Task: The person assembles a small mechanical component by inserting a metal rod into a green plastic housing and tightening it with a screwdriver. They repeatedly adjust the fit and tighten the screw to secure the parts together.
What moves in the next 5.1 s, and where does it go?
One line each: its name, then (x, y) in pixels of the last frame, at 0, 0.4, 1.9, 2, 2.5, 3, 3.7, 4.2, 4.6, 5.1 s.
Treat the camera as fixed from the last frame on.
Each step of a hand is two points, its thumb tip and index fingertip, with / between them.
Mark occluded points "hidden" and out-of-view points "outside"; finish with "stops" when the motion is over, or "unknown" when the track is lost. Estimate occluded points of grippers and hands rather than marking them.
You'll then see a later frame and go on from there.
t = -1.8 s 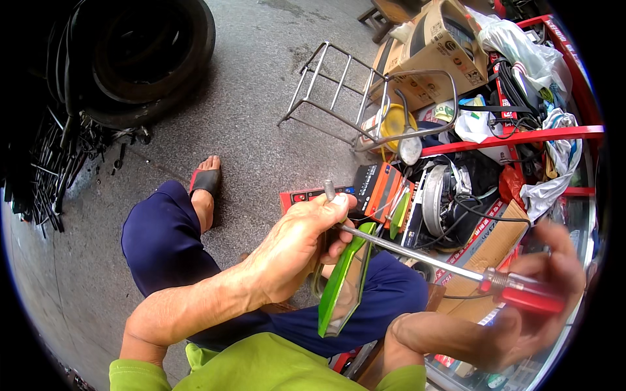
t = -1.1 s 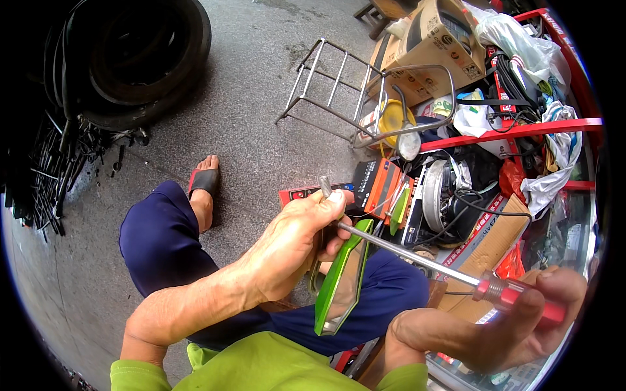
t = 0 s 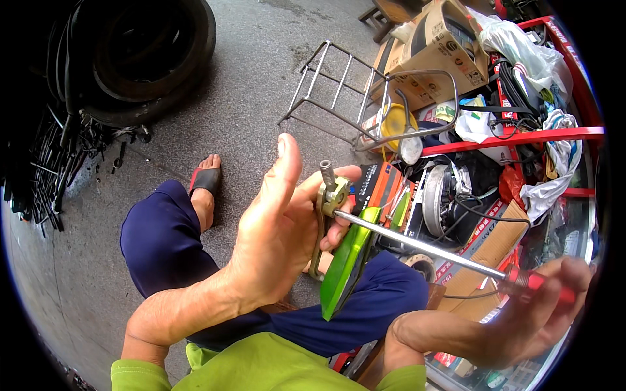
red-handled screwdriver: (474, 266) (478, 251) (468, 268) (471, 268) (468, 274) (481, 269) (485, 253) (471, 270) (469, 269) (461, 281)
green side mirror with metal bracket: (345, 258) (350, 250) (341, 242) (342, 238) (343, 244) (354, 253) (349, 274) (348, 269) (347, 271) (334, 257)
left hand: (274, 138)/(358, 181) (302, 156)/(360, 167) (286, 144)/(350, 192) (282, 140)/(349, 190) (282, 142)/(345, 200) (311, 152)/(358, 208) (319, 165)/(360, 217) (317, 163)/(355, 206) (320, 167)/(355, 206) (300, 148)/(342, 218)
right hand: (550, 287)/(560, 258) (556, 271)/(564, 237) (539, 307)/(550, 268) (536, 304)/(552, 261) (529, 321)/(556, 270) (566, 311)/(557, 305) (555, 283)/(570, 274) (552, 290)/(572, 281) (556, 298)/(568, 289) (542, 328)/(552, 297)

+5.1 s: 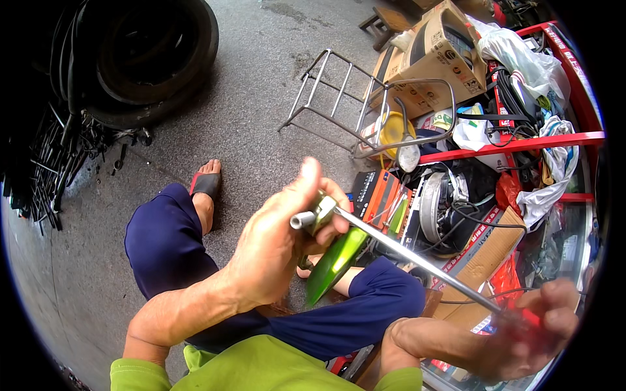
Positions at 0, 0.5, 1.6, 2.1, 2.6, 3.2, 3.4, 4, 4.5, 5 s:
red-handled screwdriver: (455, 284) (471, 259) (489, 226) (494, 218) (494, 218) (485, 188) (489, 195) (458, 213) (410, 263) (428, 171)
green side mirror with metal bracket: (333, 261) (335, 278) (389, 161) (369, 146) (371, 145) (418, 237) (418, 244) (332, 223) (346, 246) (345, 197)
left hand: (301, 157)/(340, 224) (382, 245)/(364, 212) (431, 150)/(425, 145) (420, 130)/(404, 133) (418, 124)/(405, 129) (444, 135)/(457, 149) (439, 140)/(452, 151) (363, 62)/(398, 126) (421, 146)/(383, 209) (378, 153)/(388, 127)
right hand: (536, 329)/(546, 298) (552, 305)/(561, 273) (560, 280)/(553, 268) (556, 283)/(558, 258) (558, 269)/(554, 252) (542, 204)/(539, 180) (543, 214)/(542, 188) (513, 260)/(495, 238) (436, 297)/(428, 293) (420, 190)/(418, 200)

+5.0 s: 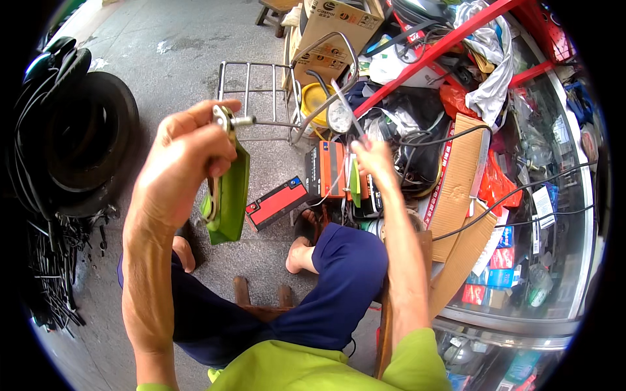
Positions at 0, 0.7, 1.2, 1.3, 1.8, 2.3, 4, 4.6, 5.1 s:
red-handled screwdriver: (356, 123) (344, 165) (386, 104) (398, 97) (342, 141) (392, 152) (359, 169) (343, 117) (315, 121)
green side mirror with metal bracket: (226, 191) (257, 140) (230, 184) (228, 192) (252, 166) (240, 175) (235, 201) (263, 227) (279, 185)
green side mirror with metal bracket: (353, 182) (349, 162) (343, 138) (333, 140) (308, 181) (332, 187) (308, 200) (329, 178) (322, 247)
left hand: (226, 142)/(243, 112) (282, 139)/(272, 113) (275, 143)/(259, 123) (279, 149)/(260, 127) (301, 173)/(300, 148) (327, 222)/(324, 182) (237, 135)/(245, 120) (199, 107)/(275, 128) (194, 96)/(237, 107)
right hand: (356, 145)/(360, 155) (351, 182)/(360, 179) (355, 136)/(350, 136) (355, 139)/(342, 133) (309, 203)/(308, 171) (328, 199)/(323, 161) (317, 207)/(319, 179) (342, 142)/(336, 148) (313, 185)/(297, 191)

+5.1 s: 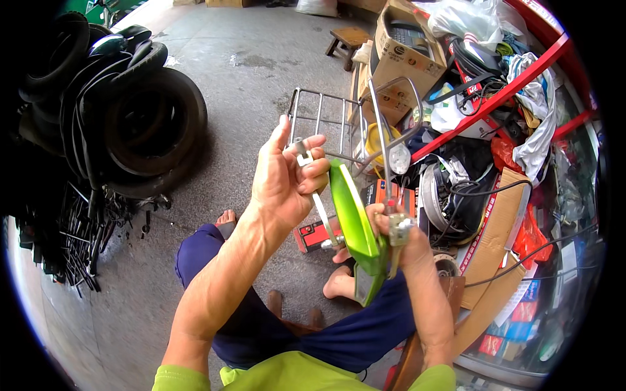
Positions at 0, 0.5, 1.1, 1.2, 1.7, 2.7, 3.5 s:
red-handled screwdriver: (384, 161) (339, 187) (339, 214) (342, 227) (363, 220) (421, 130) (385, 195)
green side mirror with metal bracket: (347, 212) (326, 213) (363, 200) (368, 204) (381, 174) (316, 208) (347, 209)
green side mirror with metal bracket: (376, 271) (353, 264) (459, 204) (470, 201) (523, 171) (412, 213) (400, 226)
left hand: (283, 119)/(320, 137) (307, 145)/(327, 155) (329, 155)/(346, 174) (337, 154)/(356, 174) (330, 135)/(365, 137) (309, 133)/(335, 135) (349, 180)/(356, 161)
right hand: (375, 217)/(360, 221) (339, 237)/(334, 234) (390, 234)/(390, 211) (403, 238)/(404, 221) (440, 218)/(436, 206) (412, 168)/(412, 179) (391, 209)/(396, 206)

